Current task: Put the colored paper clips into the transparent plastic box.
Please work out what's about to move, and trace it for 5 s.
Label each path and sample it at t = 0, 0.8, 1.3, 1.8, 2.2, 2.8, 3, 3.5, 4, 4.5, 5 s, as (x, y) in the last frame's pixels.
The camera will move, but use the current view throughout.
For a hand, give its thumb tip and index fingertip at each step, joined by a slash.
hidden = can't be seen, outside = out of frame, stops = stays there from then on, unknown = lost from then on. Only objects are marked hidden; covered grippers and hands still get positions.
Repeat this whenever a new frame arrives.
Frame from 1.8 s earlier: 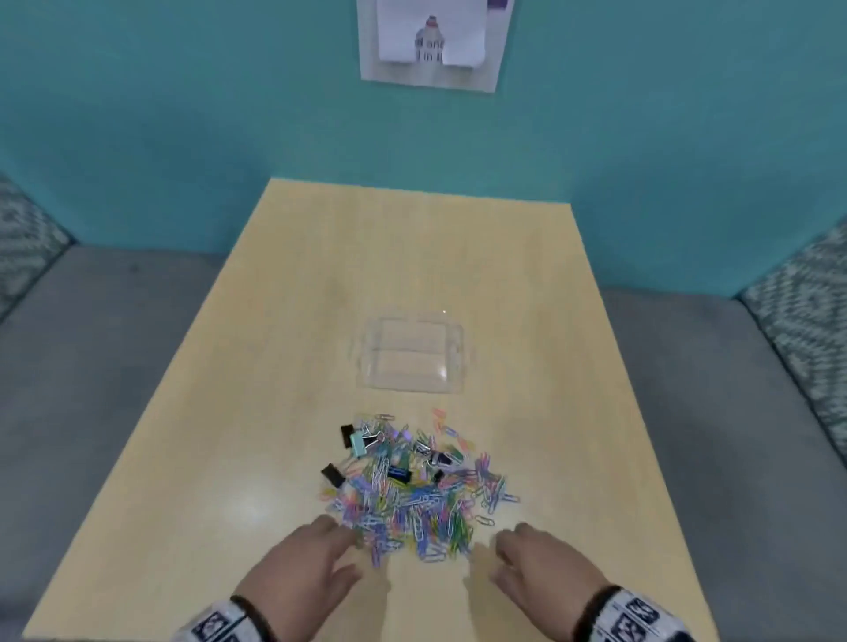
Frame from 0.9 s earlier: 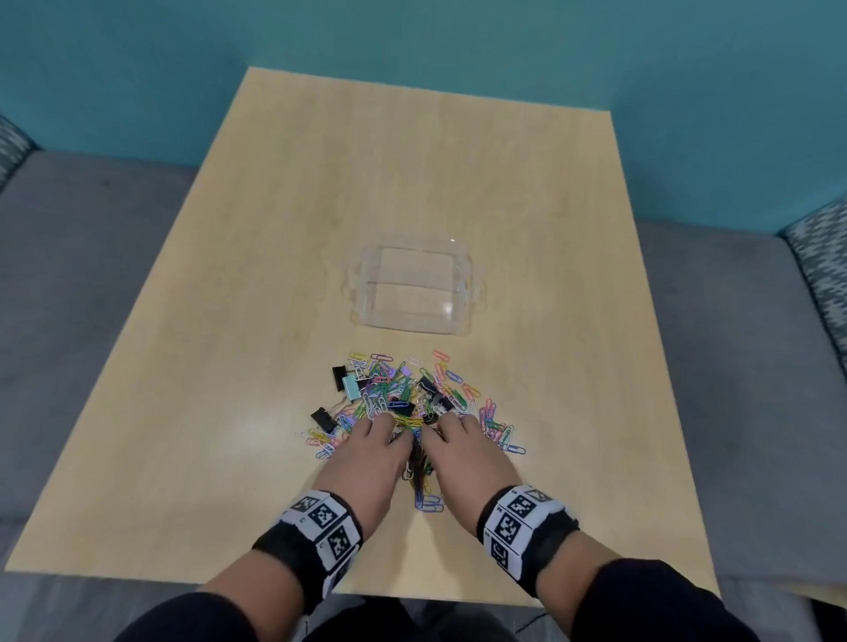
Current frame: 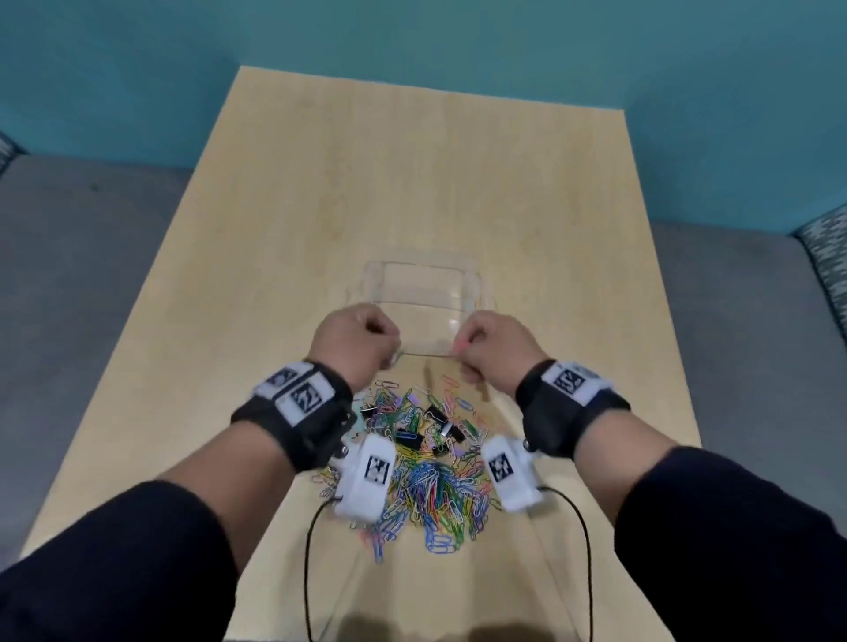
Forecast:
colored paper clips: (426, 479) (429, 487) (429, 465) (429, 484) (424, 479) (424, 479) (424, 479) (425, 466) (428, 483) (426, 435) (426, 324)
left hand: (392, 345)/(398, 341) (381, 566)/(385, 490) (388, 511)/(410, 480) (382, 484)/(388, 494) (379, 385)/(390, 386) (367, 455)/(369, 431) (374, 573)/(373, 493) (390, 496)/(408, 480) (383, 540)/(383, 520) (405, 431)/(399, 430) (412, 306)/(404, 291)
right hand: (469, 350)/(461, 352) (474, 540)/(484, 467) (474, 497)/(448, 471) (471, 483)/(471, 485) (465, 400)/(467, 394) (495, 430)/(499, 403) (485, 548)/(493, 475) (461, 499)/(444, 474) (455, 481)/(465, 483) (455, 432)/(463, 418) (441, 302)/(450, 298)

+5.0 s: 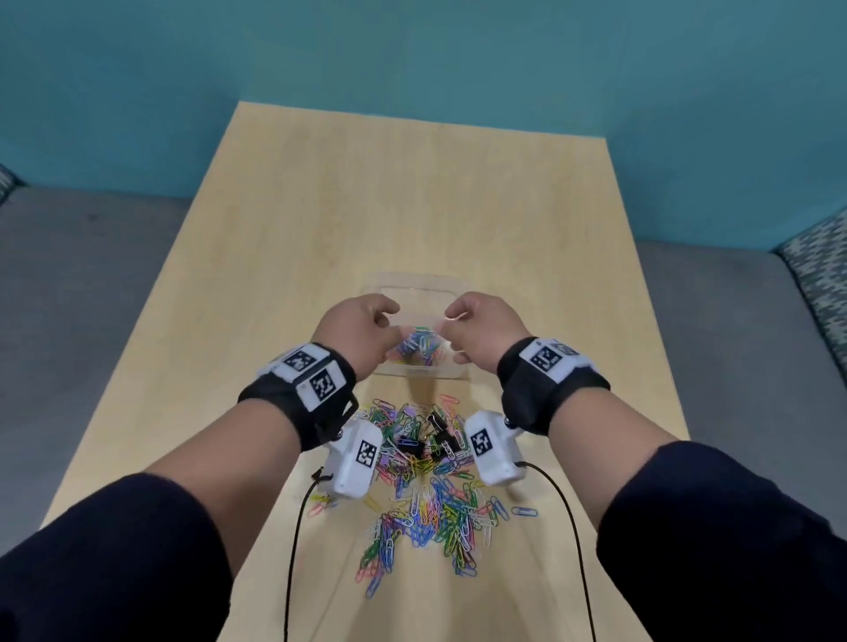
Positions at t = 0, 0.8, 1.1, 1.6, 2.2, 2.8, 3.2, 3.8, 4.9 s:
colored paper clips: (421, 347) (428, 502) (429, 490) (427, 505) (423, 491) (423, 491) (428, 509) (425, 492) (421, 481)
left hand: (407, 330)/(399, 315) (406, 531)/(420, 474) (381, 542)/(403, 512) (364, 528)/(389, 523) (385, 382)/(395, 389) (369, 483)/(364, 472) (417, 555)/(408, 481) (399, 506)/(399, 510) (402, 325)/(403, 318)
right hand: (435, 325)/(444, 321) (442, 530)/(439, 473) (471, 519)/(448, 503) (468, 509)/(468, 510) (466, 386)/(469, 388) (516, 451)/(516, 440) (445, 548)/(450, 477) (468, 514)/(454, 500) (455, 331)/(450, 315)

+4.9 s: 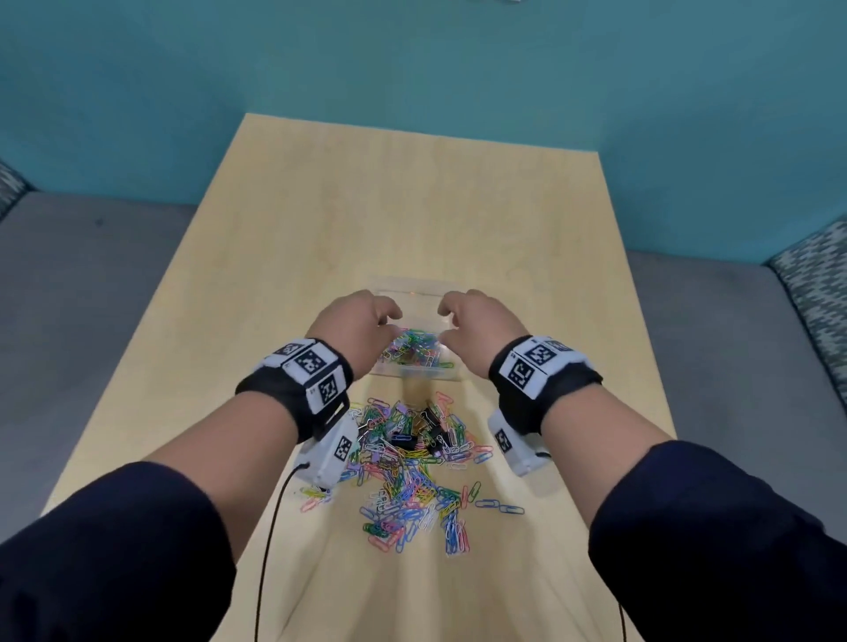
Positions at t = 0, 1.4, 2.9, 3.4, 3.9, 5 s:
colored paper clips: (413, 477) (416, 496) (414, 495) (416, 460) (416, 487) (413, 474)
left hand: (396, 325)/(398, 318) (371, 520)/(383, 519) (390, 554)/(379, 466) (378, 531)/(402, 514) (367, 519)/(388, 518) (379, 371)/(373, 350)
right hand: (447, 332)/(443, 316) (457, 509)/(444, 502) (453, 545)/(469, 478) (447, 507)/(426, 486) (469, 515)/(441, 502) (466, 359)/(473, 354)

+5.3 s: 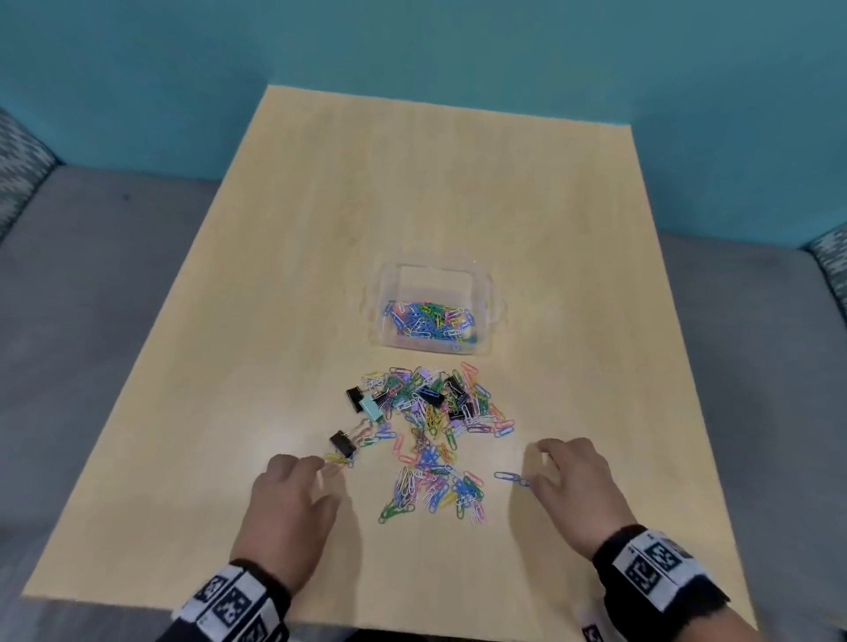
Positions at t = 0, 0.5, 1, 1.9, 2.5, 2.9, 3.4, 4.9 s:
colored paper clips: (431, 447) (430, 466) (430, 449) (433, 430) (433, 430) (439, 451) (437, 453) (445, 317)
left hand: (332, 507)/(326, 482) (417, 496)/(421, 435) (398, 480)/(407, 470) (407, 323)/(409, 328) (406, 477)/(408, 426) (415, 550)/(406, 483) (410, 524)/(424, 450) (428, 305)/(437, 304)
right hand: (533, 480)/(535, 453) (444, 493)/(436, 444) (455, 474)/(450, 465) (472, 334)/(472, 333) (492, 440)/(501, 389) (471, 501)/(485, 437) (440, 496)/(444, 435) (467, 310)/(463, 308)

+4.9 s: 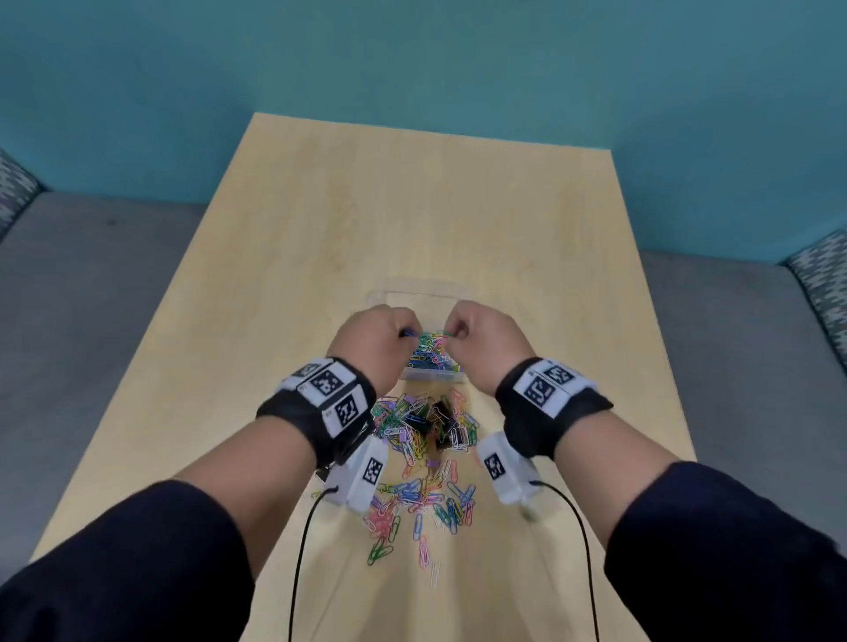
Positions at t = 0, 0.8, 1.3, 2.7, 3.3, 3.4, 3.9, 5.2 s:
colored paper clips: (429, 349) (413, 500) (419, 484) (428, 352) (418, 458) (419, 458) (425, 501) (425, 504)
left hand: (412, 337)/(422, 336) (393, 547)/(385, 534) (400, 533)/(407, 473) (396, 360)/(403, 355) (377, 478)/(394, 464) (384, 504)/(405, 493) (359, 545)/(376, 523) (387, 510)/(393, 513)
right hand: (451, 341)/(448, 339) (433, 541)/(429, 535) (429, 508)/(435, 453) (473, 358)/(468, 355) (498, 433)/(466, 403) (487, 433)/(454, 394) (501, 524)/(469, 491) (473, 510)/(460, 508)

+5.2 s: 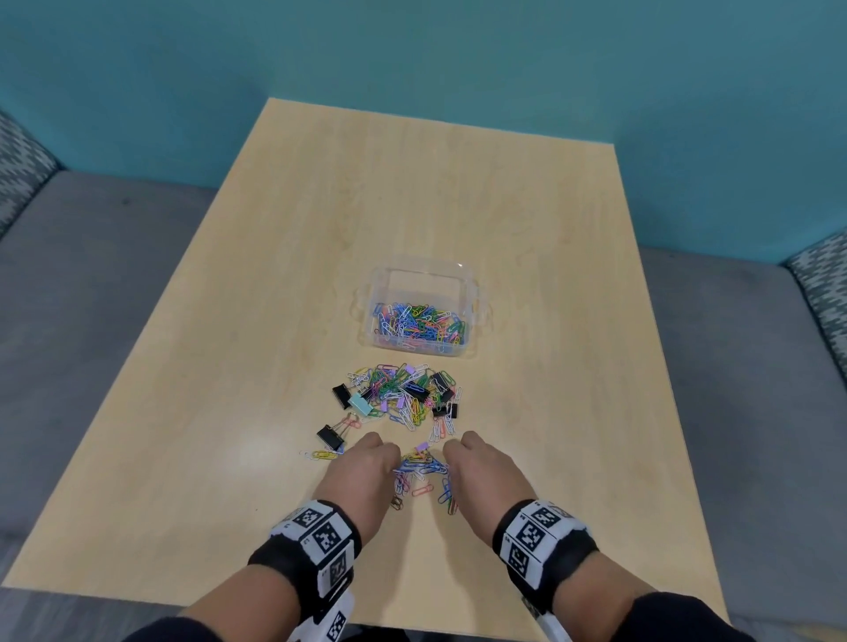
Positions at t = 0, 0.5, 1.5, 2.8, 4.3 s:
colored paper clips: (421, 463) (425, 406) (412, 470) (413, 462) (417, 412)
left hand: (385, 470)/(390, 473) (392, 404)/(391, 405) (314, 480)/(337, 462) (370, 499)/(384, 487) (393, 416)/(391, 421)
right hand: (466, 472)/(454, 470) (474, 402)/(472, 398) (457, 490)/(444, 471) (437, 489)/(425, 472) (464, 368)/(460, 367)

